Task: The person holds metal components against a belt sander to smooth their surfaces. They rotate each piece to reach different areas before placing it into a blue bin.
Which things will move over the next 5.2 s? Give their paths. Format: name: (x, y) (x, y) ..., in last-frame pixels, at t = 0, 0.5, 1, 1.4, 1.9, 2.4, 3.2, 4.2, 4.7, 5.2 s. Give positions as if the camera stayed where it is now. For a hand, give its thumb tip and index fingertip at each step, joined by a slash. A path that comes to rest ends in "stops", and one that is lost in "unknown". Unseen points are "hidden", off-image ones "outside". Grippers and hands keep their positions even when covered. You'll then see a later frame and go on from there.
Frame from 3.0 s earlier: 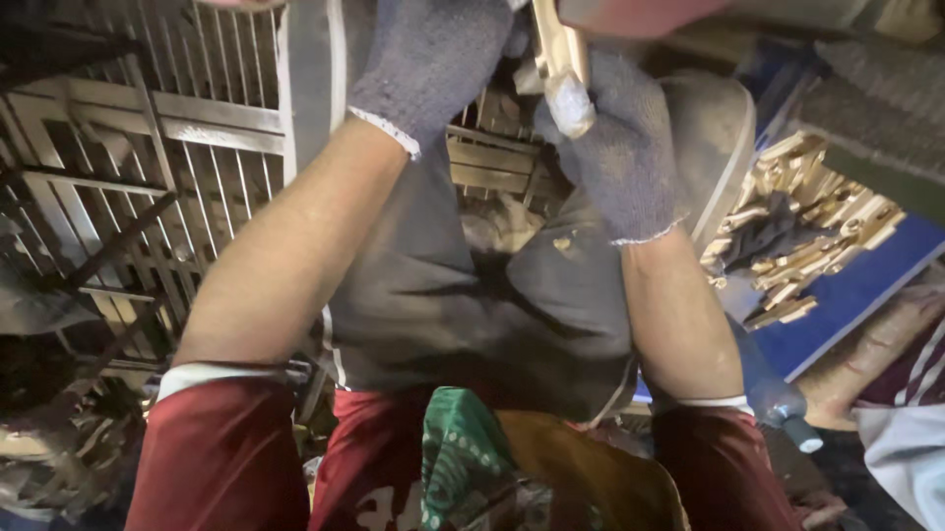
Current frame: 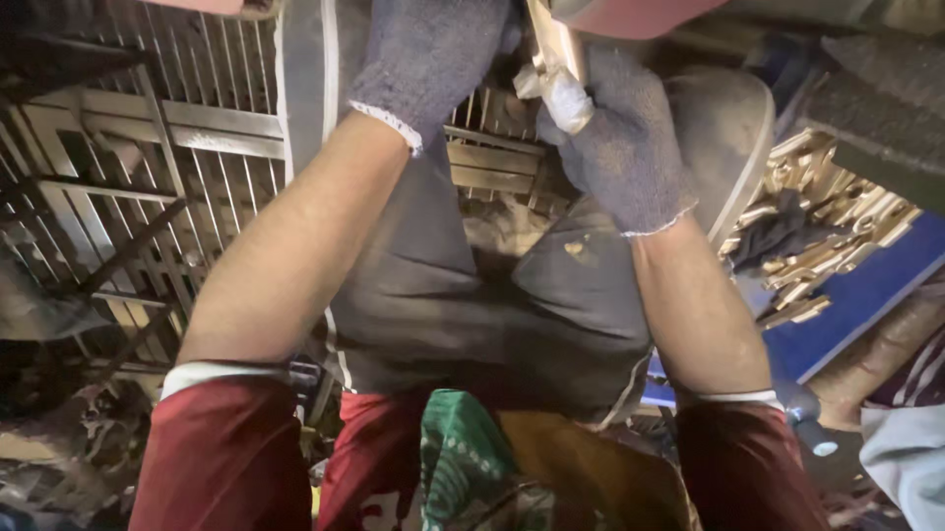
brass handle piece: (552, 37) (591, 220) (585, 12) (592, 8) (580, 13) outside (611, 8) (604, 2) (593, 26) outside
left hand: (496, 15)/(485, 23) (539, 202)/(547, 126) (521, 5)/(538, 15) (506, 4)/outside (483, 28)/(512, 6) outside (516, 41)/outside (519, 6)/outside (512, 37)/(536, 7) outside
right hand: (555, 69)/(530, 86) (594, 255)/(651, 208) (653, 3)/outside (624, 14)/(618, 24) (637, 6)/outside outside outside outside (644, 22)/outside outside

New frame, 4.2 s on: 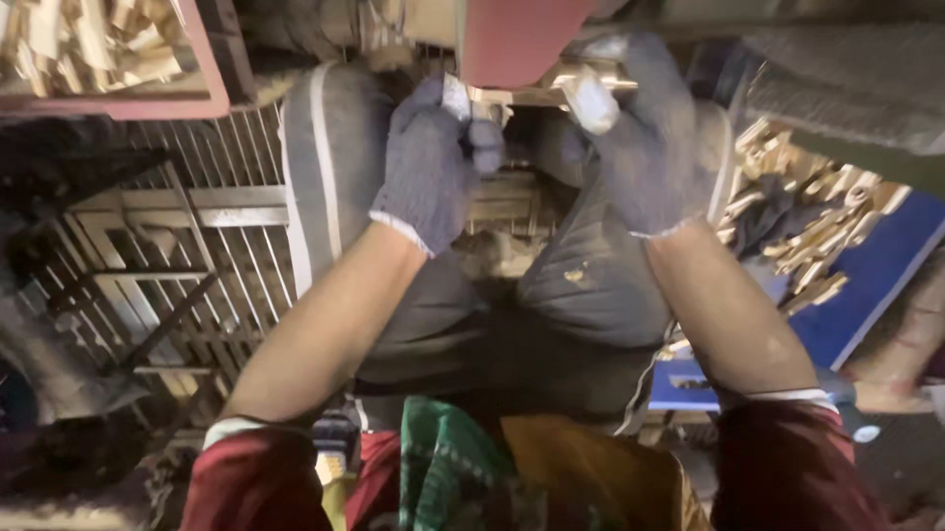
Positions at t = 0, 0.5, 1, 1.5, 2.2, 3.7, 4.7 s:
brass handle piece: (534, 96) (533, 112) (509, 86) (522, 131) (526, 118) (533, 152) (519, 194)
left hand: (466, 107)/(468, 82) (466, 130)/(481, 103) (452, 77)/(464, 56) (445, 154)/(475, 137) (472, 101)/(488, 103) (497, 152)/(534, 125) (492, 174)/(533, 169)
right hand: (581, 93)/(586, 73) (573, 104)/(570, 72) (546, 48)/(545, 55) (568, 145)/(580, 108) (577, 79)/(572, 86) (502, 191)/(492, 166) (501, 246)/(492, 236)

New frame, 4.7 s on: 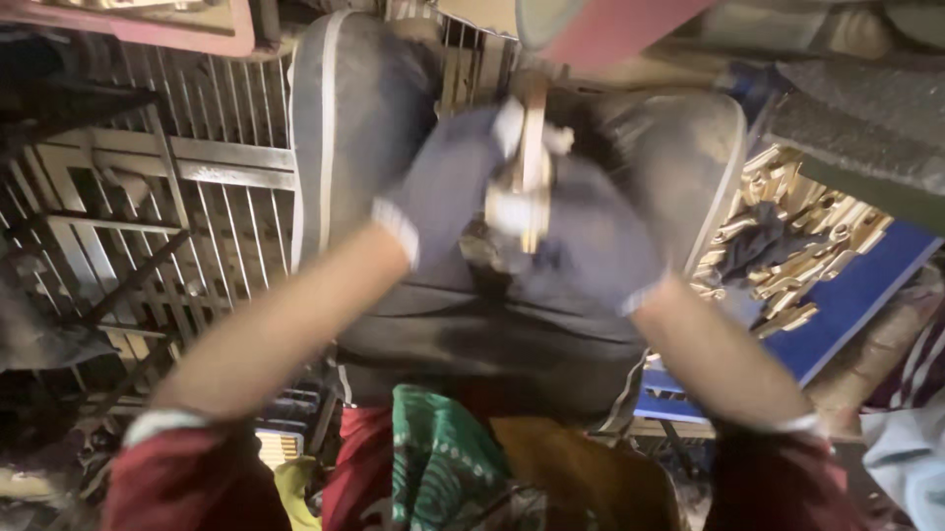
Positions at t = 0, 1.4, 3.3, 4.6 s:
brass handle piece: (532, 162) (525, 114) hidden hidden
left hand: (505, 140)/(545, 142) (508, 72)/(512, 76) unknown
right hand: (512, 208)/(500, 200) (513, 116)/(498, 116) (426, 199)/(443, 201) (737, 248)/(755, 254)

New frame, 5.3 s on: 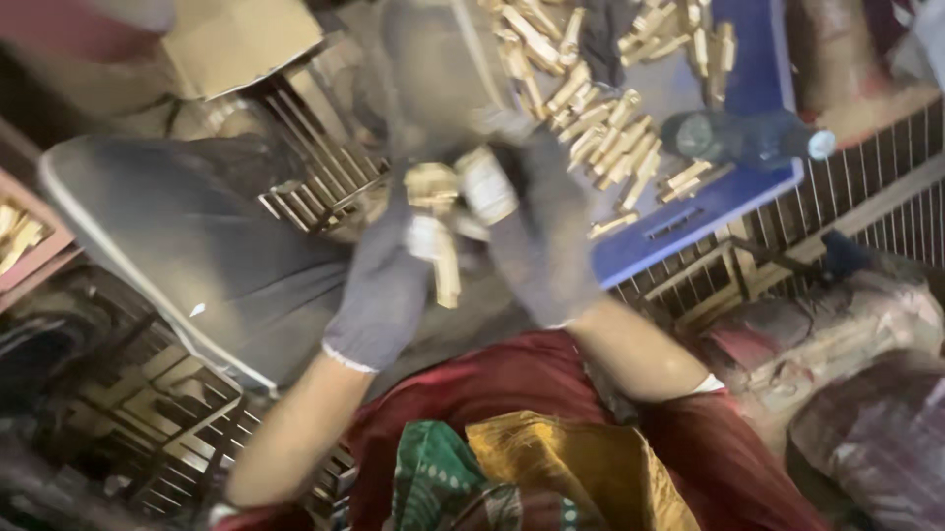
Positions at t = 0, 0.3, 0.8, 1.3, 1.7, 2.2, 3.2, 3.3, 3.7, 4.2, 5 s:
brass handle piece: (440, 233) (288, 244) (228, 91) (251, 68) (238, 60) (275, 184) (302, 68) (322, 87) (316, 74) (302, 69) (309, 57)
left hand: (447, 233)/(456, 180) (263, 255)/(253, 190) (201, 94)/(159, 67) (207, 31)/(207, 18) (200, 26)/(194, 22) (211, 161)/(195, 124) (267, 126)/(271, 94) (286, 128)/(285, 105) (274, 121)/(271, 98) (269, 105)/(276, 82) (272, 115)/(269, 79)
right hand: (458, 192)/(461, 147) (348, 221)/(304, 219) (287, 136)/(272, 113) (262, 89)/(283, 121) (242, 99)/(256, 96) (336, 257)/(319, 200) (314, 55)/(316, 24) (307, 57)/(310, 30) (333, 46)/(338, 22) (293, 45)/(293, 16) (304, 24)/(313, 2)

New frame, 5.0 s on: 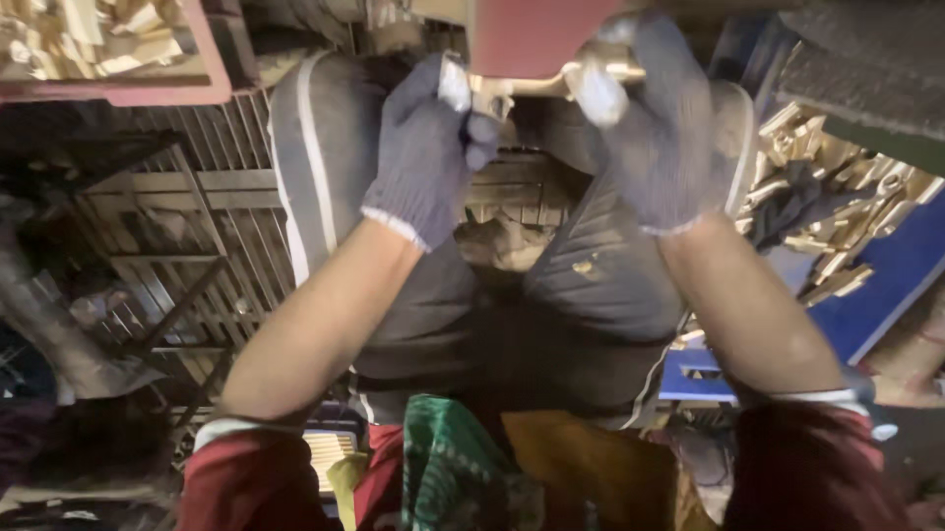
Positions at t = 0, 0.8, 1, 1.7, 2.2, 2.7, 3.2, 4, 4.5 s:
brass handle piece: (543, 83) (550, 102) (546, 94) (548, 85) (537, 121) (511, 91) (531, 108) (534, 124) (542, 410)
left hand: (460, 108)/(478, 76) (477, 105)/(487, 76) (482, 84)/(489, 78) (466, 108)/(477, 77) (454, 123)/(470, 91) (464, 95)/(475, 73) (456, 108)/(476, 94) (469, 128)/(490, 110) (496, 365)/(541, 332)
right hand: (578, 64)/(590, 43) (607, 96)/(609, 75) (588, 81)/(585, 81) (587, 88)/(580, 58) (581, 107)/(583, 75) (566, 78)/(573, 50) (576, 76)/(592, 37) (622, 118)/(641, 82) (507, 477)/(569, 390)

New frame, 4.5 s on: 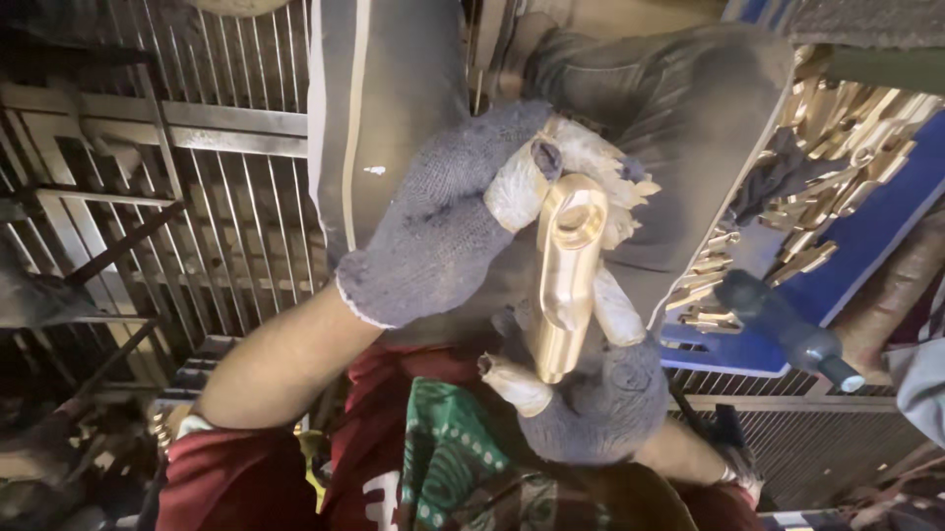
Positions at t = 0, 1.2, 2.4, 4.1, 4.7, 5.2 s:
brass handle piece: (567, 277) (535, 12) outside hidden hidden hidden
left hand: (545, 191)/(583, 179) outside outside unknown
right hand: (507, 368)/(589, 269) (515, 31)/(488, 26) (505, 50)/outside (402, 137)/(419, 141) (408, 154)/(422, 167) (752, 219)/(763, 194)

